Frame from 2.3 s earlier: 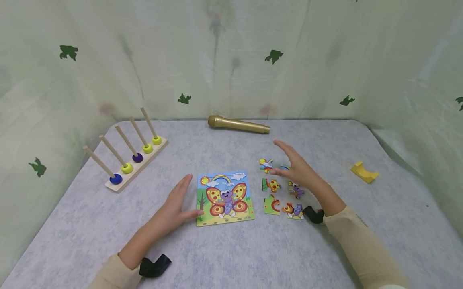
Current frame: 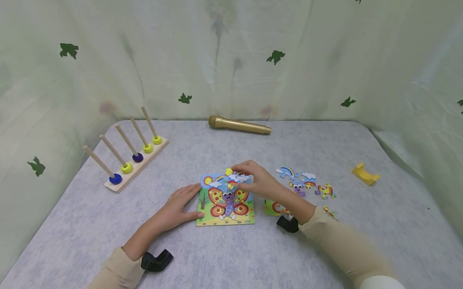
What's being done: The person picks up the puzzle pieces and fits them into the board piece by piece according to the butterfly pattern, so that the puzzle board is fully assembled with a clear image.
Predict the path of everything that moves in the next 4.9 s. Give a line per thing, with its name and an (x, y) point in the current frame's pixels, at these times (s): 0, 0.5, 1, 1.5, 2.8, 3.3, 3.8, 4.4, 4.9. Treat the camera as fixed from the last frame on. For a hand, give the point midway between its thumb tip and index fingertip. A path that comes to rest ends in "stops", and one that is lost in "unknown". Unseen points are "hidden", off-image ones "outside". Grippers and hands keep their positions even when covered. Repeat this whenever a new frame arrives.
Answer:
sun puzzle piece: (233, 177) (219, 189) (215, 187) (210, 182) stops
right hand: (228, 177) (214, 189) (210, 187) (206, 184) (262, 164) (277, 166) (279, 170) stops

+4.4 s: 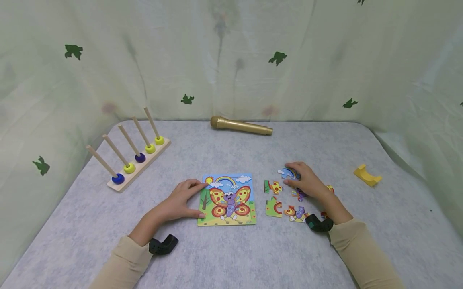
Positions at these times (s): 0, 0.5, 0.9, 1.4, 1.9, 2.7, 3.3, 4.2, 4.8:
rainbow puzzle piece: (288, 173) (288, 173) (287, 164) (253, 168) (229, 182) (226, 184) stops
left hand: (200, 198) (200, 199) (200, 198) (200, 198) (200, 198) (207, 193) stops
right hand: (278, 172) (278, 172) (276, 163) (244, 169) (222, 183) (215, 184) (220, 183) (240, 173) (293, 171)

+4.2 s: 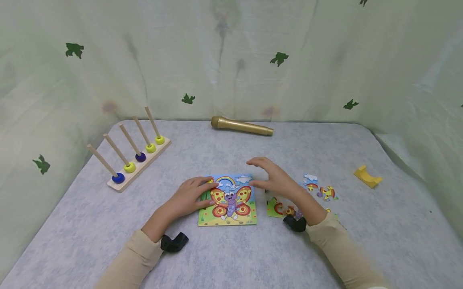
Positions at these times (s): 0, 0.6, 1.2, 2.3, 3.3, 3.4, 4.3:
cloud puzzle piece: (311, 181) (311, 181) (312, 179) (313, 178) (245, 185) stops
right hand: (241, 173) (293, 171) (299, 178) (300, 177) (237, 186) (236, 186) (232, 187)

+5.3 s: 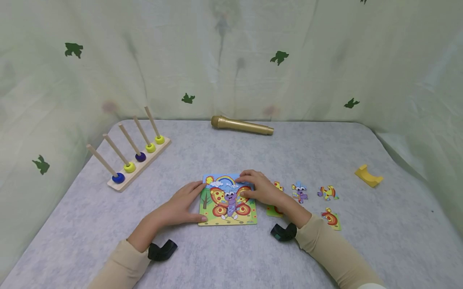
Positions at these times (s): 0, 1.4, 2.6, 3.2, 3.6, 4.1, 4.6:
tree and wing puzzle piece: (278, 185) (278, 185) (273, 187) (275, 187) (272, 183) (244, 191) (218, 197)
right hand: (231, 187) (268, 181) (268, 187) (268, 187) (266, 185) (237, 192) (211, 197)

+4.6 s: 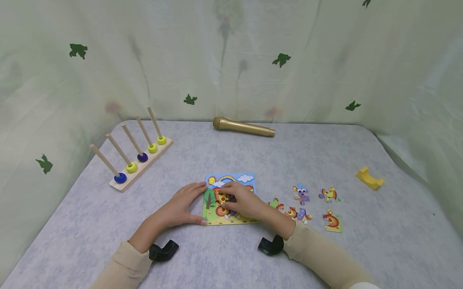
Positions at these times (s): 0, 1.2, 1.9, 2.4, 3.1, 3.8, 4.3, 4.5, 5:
butterfly face puzzle piece: (301, 193) (301, 193) (301, 193) (301, 193) (302, 193) (292, 189) (248, 197) (241, 198) (234, 198)
right hand: (213, 197) (214, 195) (275, 181) (289, 187) (291, 193) (279, 190) (237, 199) (230, 199) (221, 200)

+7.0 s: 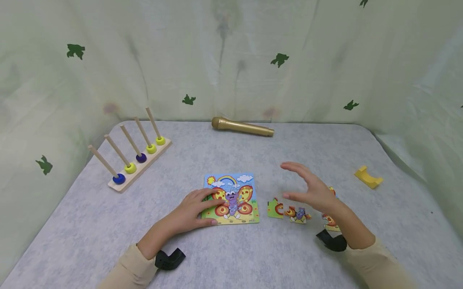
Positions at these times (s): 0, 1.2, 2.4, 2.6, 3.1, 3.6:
yellow spotted wing puzzle piece: (332, 191) (328, 193) (300, 184) (279, 186) (248, 195) (245, 195)
right hand: (275, 180) (317, 191) (288, 185) (267, 187) (238, 197) (232, 198)

